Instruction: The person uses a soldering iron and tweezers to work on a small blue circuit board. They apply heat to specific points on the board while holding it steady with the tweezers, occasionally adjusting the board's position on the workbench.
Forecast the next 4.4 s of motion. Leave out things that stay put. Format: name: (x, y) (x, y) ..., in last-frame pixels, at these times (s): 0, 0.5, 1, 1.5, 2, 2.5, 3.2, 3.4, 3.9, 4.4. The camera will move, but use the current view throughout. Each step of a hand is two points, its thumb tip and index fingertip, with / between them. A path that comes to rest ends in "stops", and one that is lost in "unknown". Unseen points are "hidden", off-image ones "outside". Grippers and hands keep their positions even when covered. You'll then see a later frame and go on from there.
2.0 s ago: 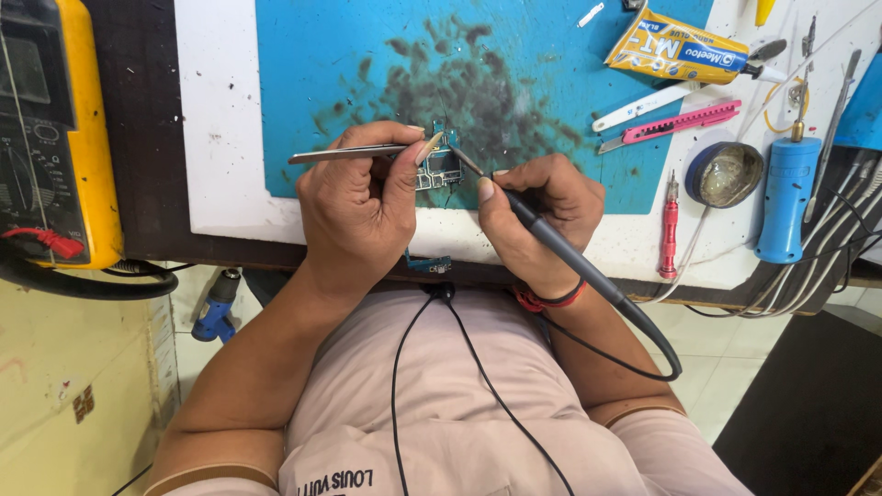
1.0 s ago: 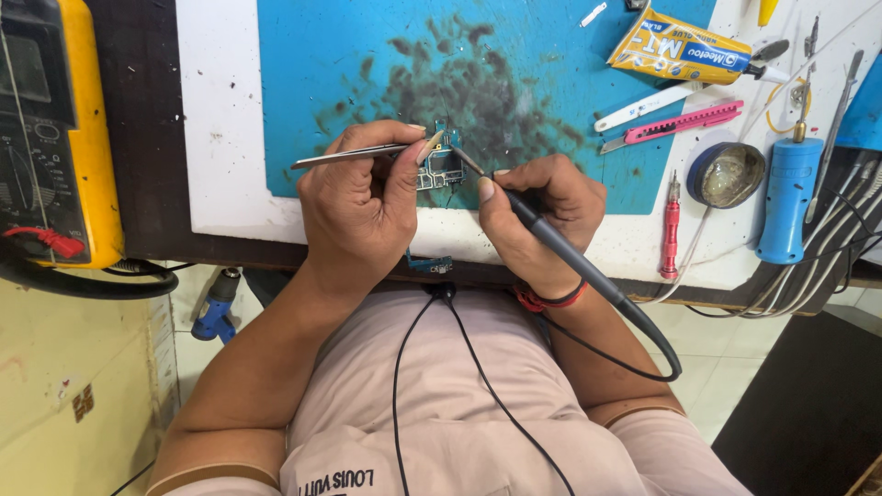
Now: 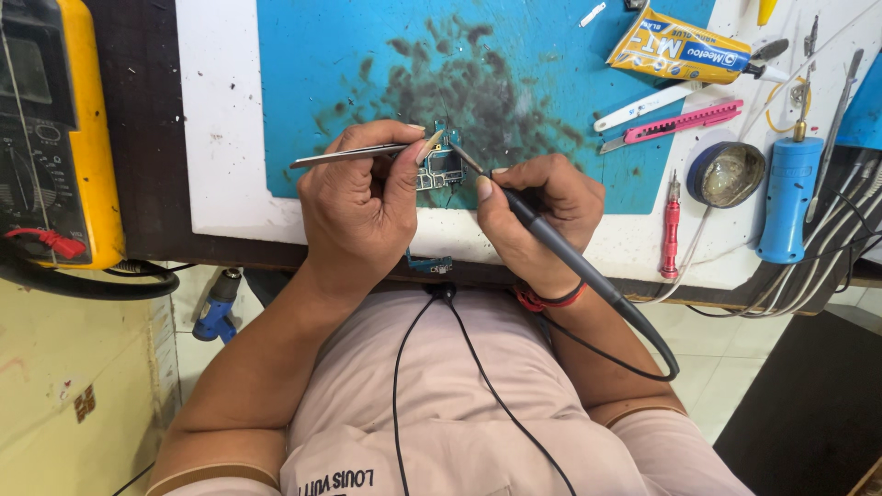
dark grey soldering iron: (537, 229) (539, 227) (537, 227) (539, 227) (538, 226) (535, 227) (487, 185) (473, 185) (468, 196) (520, 207)
metal tweezers: (362, 153) (364, 151) (362, 151) (363, 151) (363, 151) (363, 152) (294, 162) (279, 170) (271, 171) (334, 159)
small blue circuit board: (436, 171) (438, 169) (436, 169) (438, 169) (438, 169) (437, 172) (441, 177) (429, 171) (439, 162) (474, 142)
left hand: (422, 143)/(413, 134) (424, 143)/(415, 132) (424, 141)/(414, 130) (424, 143)/(414, 131) (424, 141)/(414, 133) (424, 144)/(414, 133) (372, 147)/(358, 138) (342, 152)/(330, 149) (329, 151)/(320, 148) (403, 149)/(390, 140)
right hand: (485, 181)/(505, 184) (486, 177)/(507, 180) (484, 179)/(504, 181) (485, 178)/(505, 181) (484, 177)/(507, 179) (483, 178)/(503, 181) (419, 177)/(477, 117) (430, 164)/(453, 116) (439, 186)/(436, 145) (471, 176)/(503, 129)

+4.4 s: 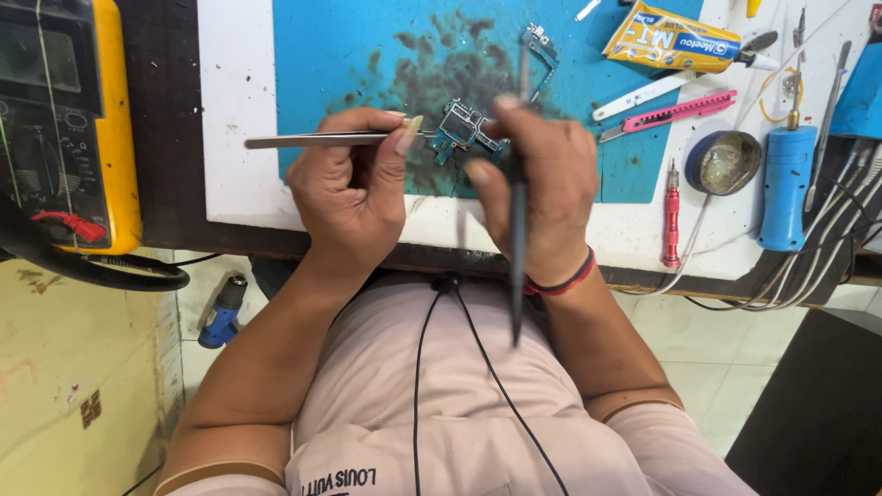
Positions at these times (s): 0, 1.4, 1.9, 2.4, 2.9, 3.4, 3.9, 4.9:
dark grey soldering iron: (520, 186) (528, 227) stops
metal tweezers: (338, 139) (363, 128) stops
left hand: (405, 129)/(392, 121) (420, 125)/(414, 122) stops
right hand: (471, 157)/(502, 107) (475, 186)/(493, 182) stops

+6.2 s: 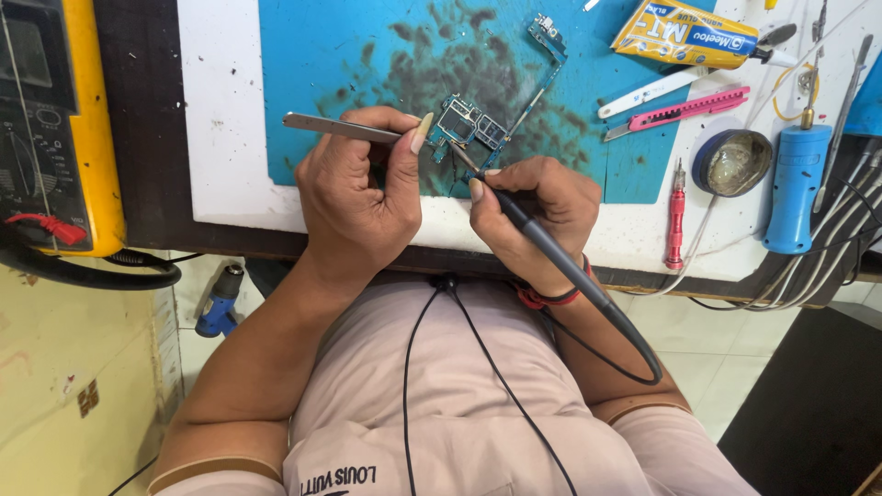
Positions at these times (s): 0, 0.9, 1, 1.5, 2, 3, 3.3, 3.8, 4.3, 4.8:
dark grey soldering iron: (532, 230) (532, 232) (533, 232) (531, 233) (533, 232) (539, 235) (545, 225) (529, 204) (559, 199) (526, 212)
small blue circuit board: (474, 127) (474, 127) (474, 127) (474, 127) (474, 127) (474, 127) (474, 127) (472, 118) (466, 108) (466, 108)
right hand: (479, 184)/(497, 182) (479, 184)/(497, 185) (479, 186)/(499, 186) (479, 187)/(497, 185) (478, 186)/(499, 187) (484, 187)/(506, 187) (506, 160)/(511, 138) (485, 160)/(500, 115) (530, 187)/(568, 114) (477, 173)/(496, 148)

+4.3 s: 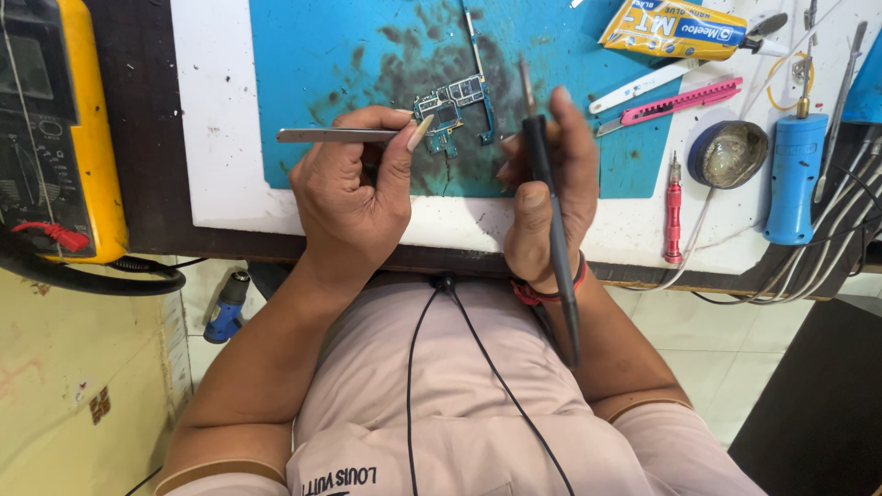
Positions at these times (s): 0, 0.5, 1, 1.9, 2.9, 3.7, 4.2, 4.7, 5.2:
dark grey soldering iron: (549, 193) (517, 208) (486, 175) (537, 222) stops
right hand: (519, 182)/(555, 108) (468, 170)/(484, 144) (447, 161)/(462, 131) (482, 175)/(503, 175) (479, 176)/(501, 179) stops

